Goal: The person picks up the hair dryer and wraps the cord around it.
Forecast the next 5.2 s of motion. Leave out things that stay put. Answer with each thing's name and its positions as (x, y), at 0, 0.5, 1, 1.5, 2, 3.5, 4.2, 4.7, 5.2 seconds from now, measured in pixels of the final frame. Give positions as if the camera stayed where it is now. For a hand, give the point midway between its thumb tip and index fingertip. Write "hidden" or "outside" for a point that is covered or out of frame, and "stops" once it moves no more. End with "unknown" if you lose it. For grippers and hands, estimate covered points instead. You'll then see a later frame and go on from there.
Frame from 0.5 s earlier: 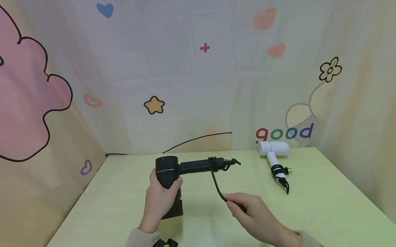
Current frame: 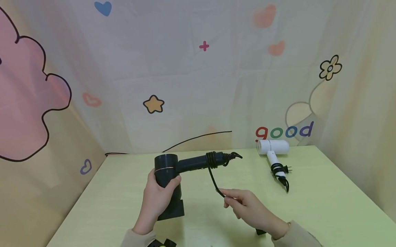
black hair dryer with cord: (181, 166) (185, 170) (189, 176) (192, 184) (194, 186) (182, 167) (173, 163) (176, 165) (184, 170)
left hand: (174, 167) (175, 170) (181, 174) (185, 178) (186, 179) (170, 166) (162, 164) (167, 165) (175, 170)
right hand: (221, 189) (225, 187) (233, 181) (231, 173) (232, 172) (223, 186) (215, 191) (215, 195) (219, 189)

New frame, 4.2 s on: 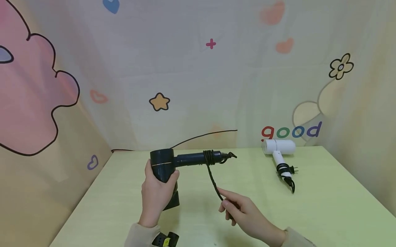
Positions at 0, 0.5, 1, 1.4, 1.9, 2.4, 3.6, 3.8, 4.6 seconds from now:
black hair dryer with cord: (178, 161) (181, 163) (189, 168) (195, 175) (200, 185) (203, 189) (204, 185) (204, 184) (205, 182)
left hand: (167, 161) (172, 163) (180, 168) (186, 172) (192, 178) (194, 180) (193, 177) (193, 176) (196, 178)
right hand: (219, 190) (220, 194) (224, 188) (232, 187) (236, 180) (237, 175) (228, 188) (228, 189) (226, 180)

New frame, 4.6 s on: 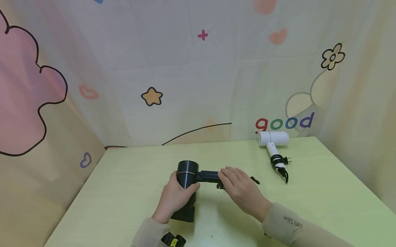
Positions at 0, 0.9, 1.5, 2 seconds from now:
black hair dryer with cord: (200, 176) (214, 162) (234, 145) (235, 150)
left hand: (191, 173) (181, 156) (181, 174) (183, 179)
right hand: (220, 174) (231, 167) (242, 156) (241, 158)

